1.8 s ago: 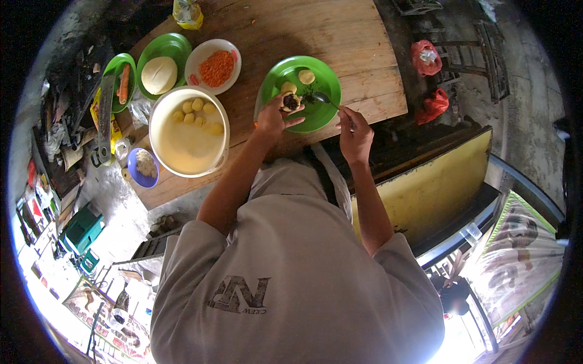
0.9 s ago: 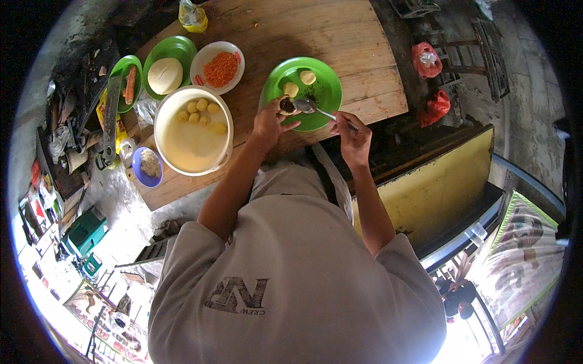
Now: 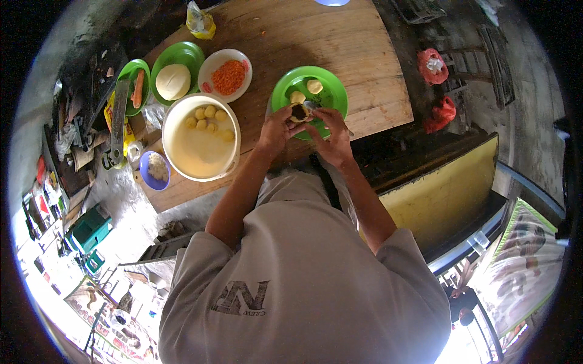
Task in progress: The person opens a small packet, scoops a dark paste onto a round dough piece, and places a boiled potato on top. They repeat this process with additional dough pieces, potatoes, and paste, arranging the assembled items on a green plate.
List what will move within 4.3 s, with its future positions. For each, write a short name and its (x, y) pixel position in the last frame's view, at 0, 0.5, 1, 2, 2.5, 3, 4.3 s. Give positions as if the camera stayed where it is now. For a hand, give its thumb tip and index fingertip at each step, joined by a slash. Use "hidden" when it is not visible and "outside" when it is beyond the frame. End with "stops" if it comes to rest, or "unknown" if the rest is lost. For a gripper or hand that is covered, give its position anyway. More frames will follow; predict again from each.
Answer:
dough piece with dark filling: (300, 113) (303, 114) (303, 115) (309, 113) (308, 110) (309, 109) (307, 104)
left hand: (288, 105)/(300, 105) (300, 114)/(302, 111) (296, 112)/(302, 110) (298, 103)/(306, 102) (309, 120)/(305, 101) (306, 115)/(300, 99) (302, 109)/(302, 102)
right hand: (310, 130)/(315, 113) (310, 126)/(311, 114) (309, 127)/(309, 116) (306, 123)/(309, 103) (313, 118)/(312, 98) (312, 117)/(312, 102) (312, 112)/(312, 104)

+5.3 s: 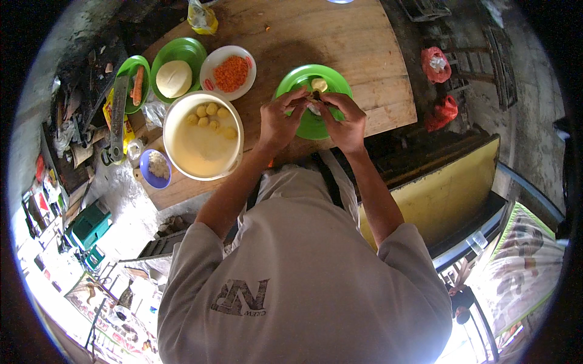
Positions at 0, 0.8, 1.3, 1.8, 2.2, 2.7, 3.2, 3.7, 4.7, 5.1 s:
right hand: (321, 104)/(324, 95) (325, 106)/(327, 90) (327, 103)/(330, 93) (325, 106)/(333, 97) (324, 109)/(325, 101) (329, 105)/(325, 92) (328, 116)/(319, 99) (324, 113)/(316, 99) (315, 110)/(316, 94) (315, 110)/(319, 94)

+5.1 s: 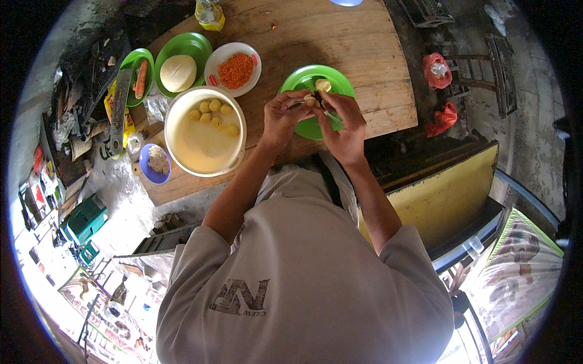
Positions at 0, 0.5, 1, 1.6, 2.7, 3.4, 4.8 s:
dough piece with dark filling: (312, 100) (313, 98) (315, 99) (312, 105) (315, 106) stops
left hand: (309, 102)/(309, 93) (309, 101)/(308, 93) (313, 105)/(308, 88) (305, 104)/(307, 96) (312, 115)/(311, 103) (313, 116)/(314, 107) (310, 116)/(309, 104)
right hand: (320, 109)/(324, 93) (322, 109)/(324, 100) (318, 115)/(321, 106) (320, 115)/(320, 96) (322, 115)/(321, 100) (322, 113)/(321, 108) (317, 109)/(316, 105)

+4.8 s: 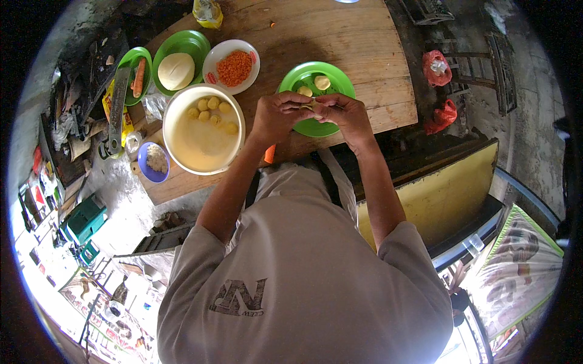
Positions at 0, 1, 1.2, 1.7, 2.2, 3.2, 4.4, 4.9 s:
left hand: (310, 114)/(309, 101) (309, 103)/(306, 89) (308, 102)/(307, 89) (310, 105)/(309, 91) (309, 99)/(313, 89) (305, 109)/(308, 104) (300, 99)/(303, 93) (303, 103)/(307, 95)
right hand: (316, 107)/(316, 103) (321, 108)/(322, 98) (318, 112)/(322, 93) (324, 110)/(322, 100) (333, 112)/(334, 99) (323, 118)/(322, 98) (314, 106)/(311, 95) (313, 105)/(313, 98)

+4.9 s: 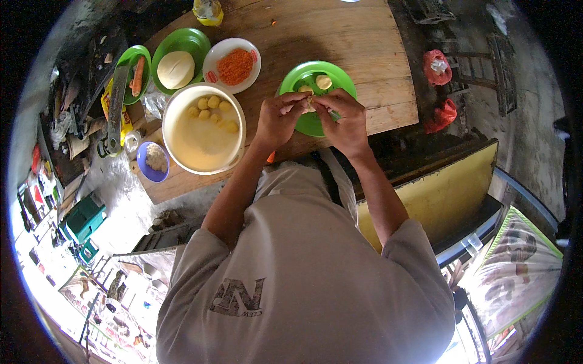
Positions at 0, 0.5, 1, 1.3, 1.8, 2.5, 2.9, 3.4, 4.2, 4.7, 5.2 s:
dough piece with dark filling: (310, 103) (310, 111) (302, 115) (289, 114) (268, 113) (280, 113) (278, 117) (261, 125) (168, 161) (138, 187) (150, 187)
left hand: (305, 103)/(309, 94) (310, 103)/(314, 100) (289, 80)/(318, 97) (281, 84)/(293, 107) (255, 86)/(272, 104) (257, 83)/(296, 95) (263, 91)/(291, 93) (241, 97)/(273, 102) (144, 141)/(171, 130) (114, 172)/(137, 165) (131, 163)/(153, 165)
right hand: (315, 106)/(315, 98) (319, 111)/(317, 101) (315, 115)/(312, 109) (334, 112)/(334, 105) (338, 122)/(345, 106) (317, 127)/(321, 111) (292, 135)/(292, 112) (263, 158)/(267, 127) (163, 202)/(144, 173) (138, 218)/(124, 196) (158, 202)/(140, 180)

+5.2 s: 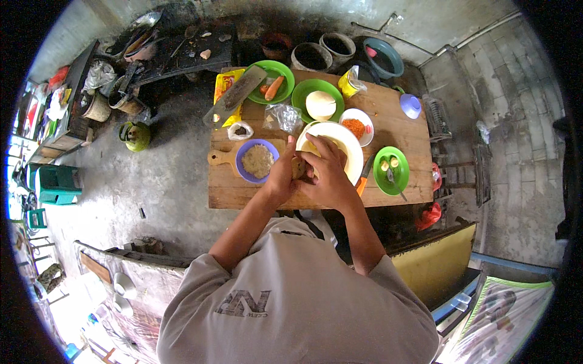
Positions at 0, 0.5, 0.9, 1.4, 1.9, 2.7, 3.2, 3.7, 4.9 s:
dough piece with dark filling: (298, 167) (289, 166) (294, 164) (285, 180) (289, 187) (293, 186) (290, 186) (292, 176) (289, 173)
left hand: (289, 138)/(312, 153) (276, 138)/(294, 152) (283, 141)/(299, 149) (288, 177)/(293, 174) (288, 183)/(295, 180) (294, 180)/(298, 180) (290, 176)/(297, 176) (285, 168)/(293, 167) (289, 170)/(293, 162)
right hand: (299, 184)/(299, 155) (293, 186)/(294, 167) (301, 174)/(304, 167) (302, 182)/(307, 174) (299, 185)/(299, 181) (302, 188)/(303, 177) (300, 193)/(296, 179) (294, 199)/(296, 176) (308, 179)/(309, 173)

